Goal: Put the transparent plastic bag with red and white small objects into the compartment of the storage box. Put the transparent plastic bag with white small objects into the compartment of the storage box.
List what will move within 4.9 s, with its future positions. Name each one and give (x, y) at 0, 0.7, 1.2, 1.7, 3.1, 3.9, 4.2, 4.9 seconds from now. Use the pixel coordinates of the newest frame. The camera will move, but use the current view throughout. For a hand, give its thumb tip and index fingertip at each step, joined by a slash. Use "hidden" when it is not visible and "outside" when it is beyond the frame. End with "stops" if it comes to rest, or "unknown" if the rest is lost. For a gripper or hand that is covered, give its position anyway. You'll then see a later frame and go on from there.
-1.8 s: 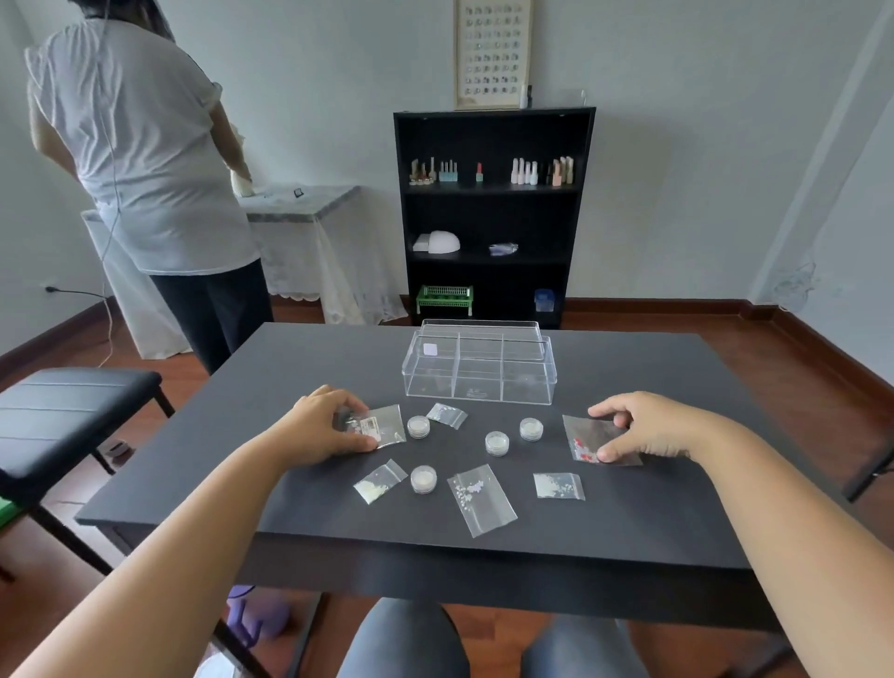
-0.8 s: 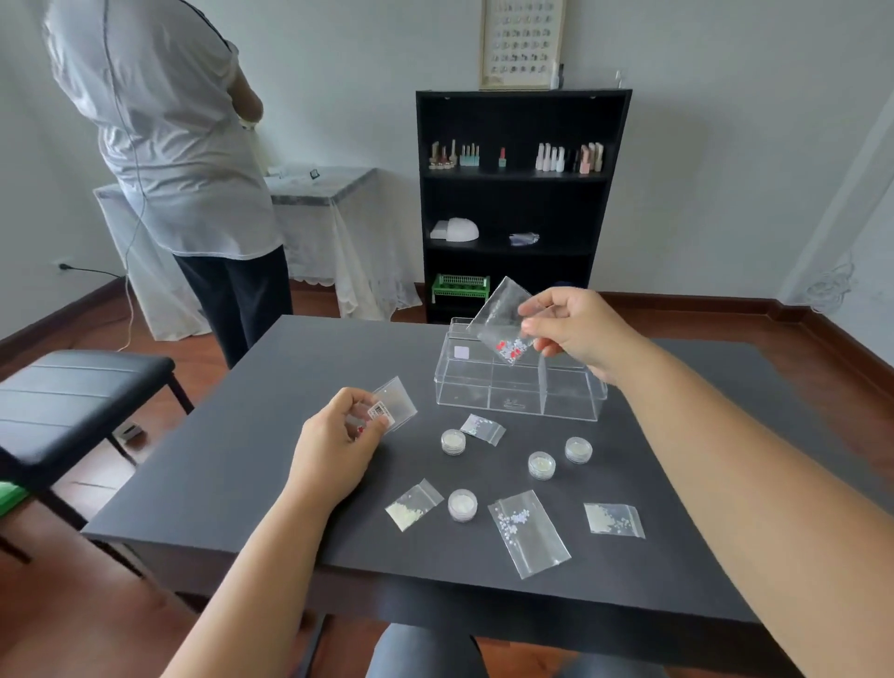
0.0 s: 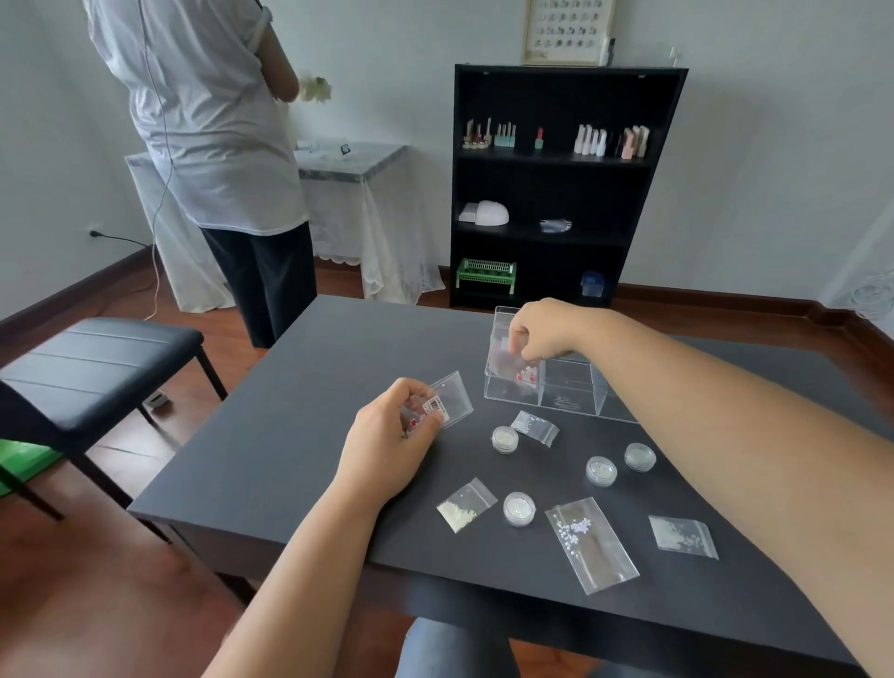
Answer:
clear bag with red and white pieces: (515, 359) (516, 367) (514, 370) (518, 382) stops
clear bag with white label: (439, 404) (443, 407) (443, 406) (451, 368) (529, 367) (519, 376) stops
large clear bag with white pieces: (591, 544) (591, 544) (591, 544) (590, 545) (633, 537) (558, 314) (518, 363) (524, 380)
left hand: (437, 415)/(431, 403) (440, 417)/(436, 404) (439, 413)/(433, 404) (459, 367)/(438, 359) (514, 344)/(513, 356) (433, 388)/(455, 385) (454, 434)/(464, 435) (462, 444)/(472, 442)
right hand: (538, 351)/(515, 360) (505, 347)/(507, 332) (514, 342)/(505, 355) (590, 563)/(577, 510) (633, 530)/(648, 514) (588, 304)/(579, 295) (536, 341)/(520, 338) (581, 353)/(569, 357)

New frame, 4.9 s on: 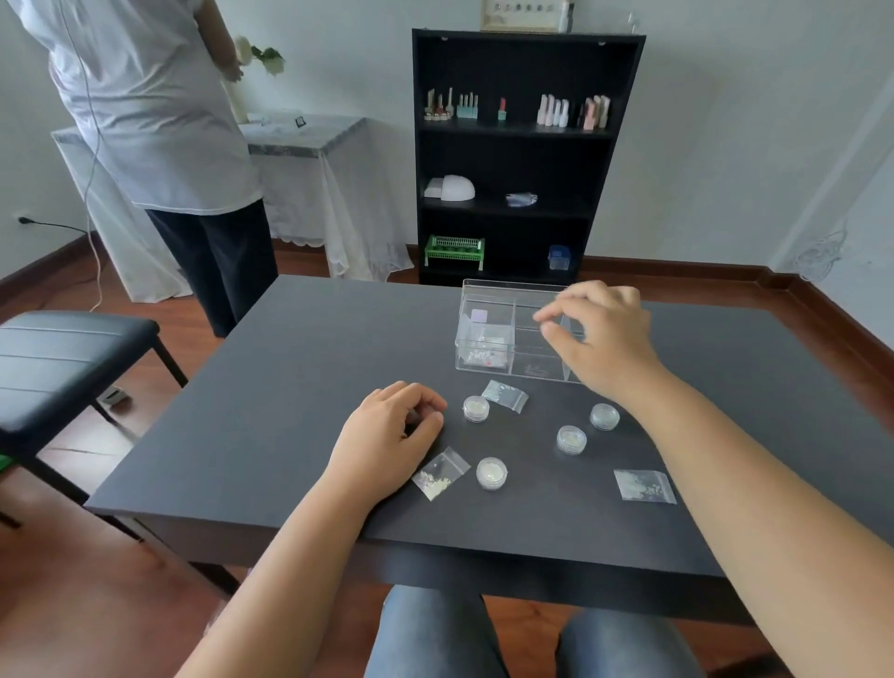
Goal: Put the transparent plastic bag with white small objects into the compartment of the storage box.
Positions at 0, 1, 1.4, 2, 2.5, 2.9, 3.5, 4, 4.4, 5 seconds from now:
small zip bag with cream pieces: (440, 474) (438, 451) (520, 354) (543, 337) (534, 352) (522, 361) (534, 368) stops
small zip bag with white pieces: (644, 486) (647, 462) (675, 453) (667, 467) (665, 467) (663, 470) (580, 303) (540, 356) stops
left hand: (434, 415)/(444, 413) (445, 466)/(436, 424) (528, 356)/(526, 352) (549, 321)/(563, 332) (548, 334)/(556, 333) (535, 343)/(533, 344) (523, 384)/(528, 384) (520, 400)/(530, 391) (523, 404)/(517, 383) (516, 394)/(512, 396)
right hand: (547, 320)/(535, 324) (652, 477)/(653, 466) (684, 450)/(674, 449) (675, 462)/(670, 463) (674, 463)/(670, 465) (670, 469)/(667, 464) (597, 302)/(581, 296) (553, 342)/(531, 341) (547, 338)/(531, 322) (687, 361)/(671, 355)

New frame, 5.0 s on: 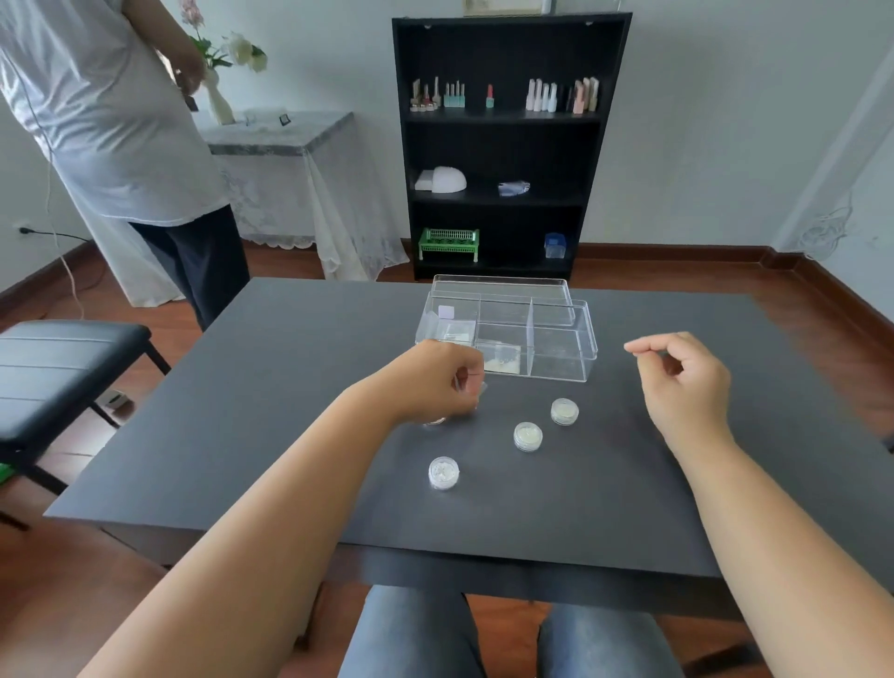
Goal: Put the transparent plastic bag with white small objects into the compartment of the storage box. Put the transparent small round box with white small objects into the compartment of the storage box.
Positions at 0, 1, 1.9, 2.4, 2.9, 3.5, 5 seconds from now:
small zip bag with silvery pieces: (471, 383) (500, 335) (501, 343) (504, 356) stops
small round clear jar: (564, 411) (564, 411) (564, 411) (564, 411) (564, 411) (564, 411) (610, 417)
left hand: (472, 392)/(467, 394) (522, 334)/(508, 330) (512, 322)/(507, 326) (545, 338)/(514, 341) (520, 321)/(521, 350) (473, 348)/(489, 347) (581, 335)/(551, 362)
right hand: (646, 353)/(626, 348) (601, 375)/(581, 345) (602, 376)/(581, 348) (603, 379)/(584, 350) (602, 379)/(583, 351) (616, 385)/(602, 350) (600, 429)/(605, 418)

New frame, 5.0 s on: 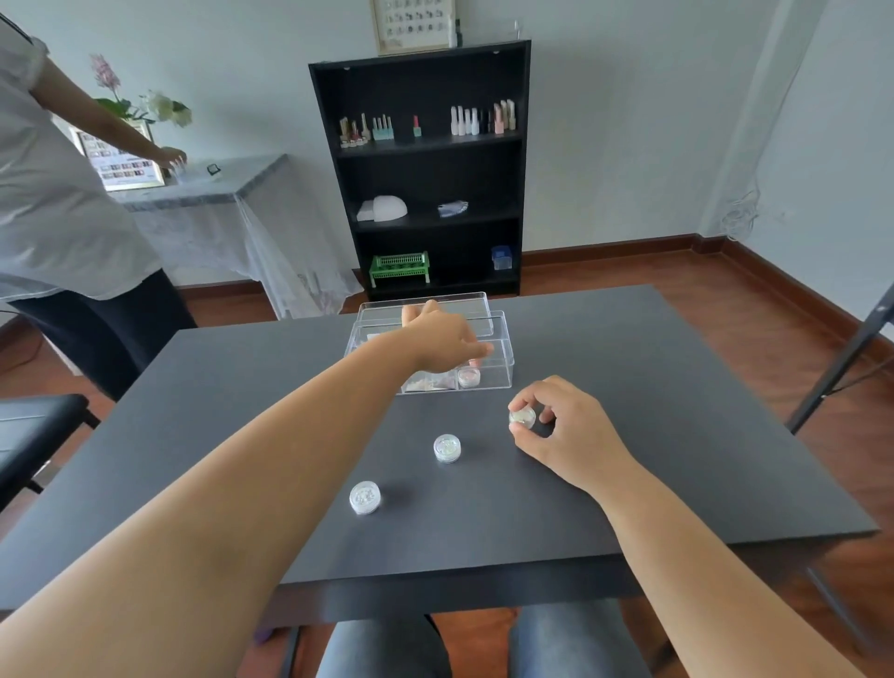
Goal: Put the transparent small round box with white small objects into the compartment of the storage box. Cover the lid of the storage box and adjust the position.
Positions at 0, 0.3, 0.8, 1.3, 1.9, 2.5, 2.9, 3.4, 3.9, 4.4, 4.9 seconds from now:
small round clear jar: (522, 417) (532, 383) (487, 365) (487, 381) stops
small round clear jar: (365, 498) (365, 498) (365, 498) (365, 498) (375, 491) (463, 333) (479, 345) (463, 366) stops
small round clear jar: (447, 449) (447, 449) (447, 449) (447, 449) (481, 441) (513, 438) (515, 440) (522, 414) (486, 345) (486, 360) (484, 364)
left hand: (492, 343)/(470, 372) (486, 328)/(478, 345) (367, 387)/(376, 368) (363, 408)/(369, 376) (376, 503)/(388, 474) (465, 338)/(474, 324) (470, 347)/(487, 356) (448, 323)/(464, 329) (399, 381)/(409, 369) (400, 387)/(409, 366) (294, 335)/(296, 327)
right hand: (515, 429)/(516, 419) (528, 391)/(523, 368) (474, 370)/(476, 360) (479, 326)/(460, 342) (484, 450)/(473, 450) (508, 451)/(509, 448) (507, 448)/(510, 447) (518, 422)/(519, 409) (478, 348)/(472, 341) (474, 343)/(470, 339) (526, 323)/(516, 320)

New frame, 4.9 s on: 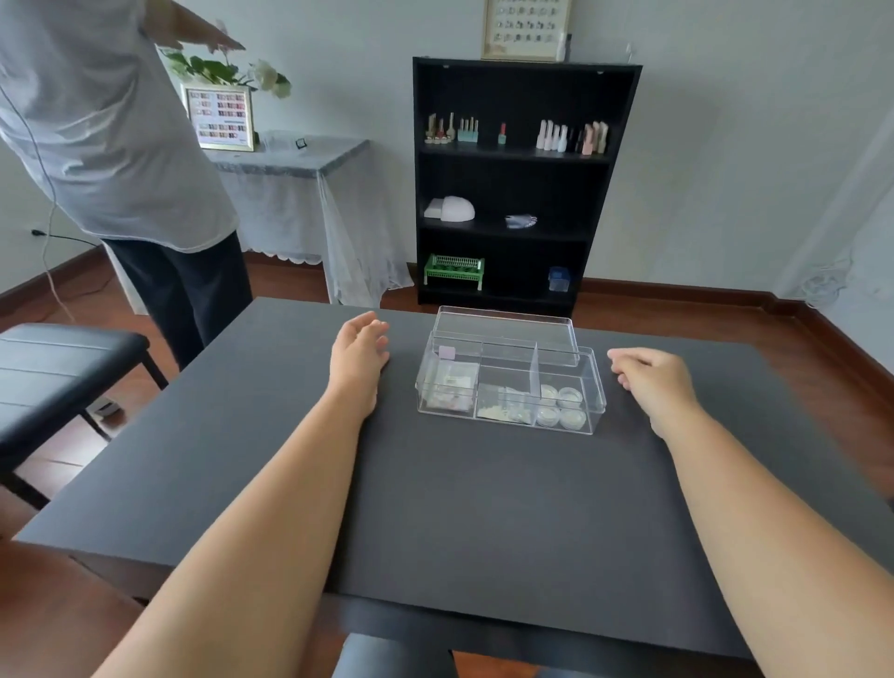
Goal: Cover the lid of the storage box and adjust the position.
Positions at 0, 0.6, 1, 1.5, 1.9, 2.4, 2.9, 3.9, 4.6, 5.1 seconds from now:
clear lidded compartment storage box: (508, 383) (508, 383) (510, 383) (512, 380) (513, 380) (515, 382) (513, 384) (514, 384) (513, 361) (512, 329)
left hand: (377, 326)/(378, 318) (426, 303)/(435, 317) (421, 297)/(435, 299) (430, 315)/(440, 305) (437, 343)/(433, 322) (439, 366)/(429, 333) (446, 386)/(438, 367) (445, 400)/(434, 376) (452, 373)/(440, 354) (459, 337)/(448, 322)
right hand: (619, 362)/(606, 356) (575, 354)/(569, 352) (582, 348)/(586, 330) (594, 349)/(596, 330) (614, 343)/(596, 329) (593, 372)/(601, 339) (555, 408)/(568, 356) (558, 415)/(561, 382) (557, 389)/(560, 357) (556, 350)/(558, 322)

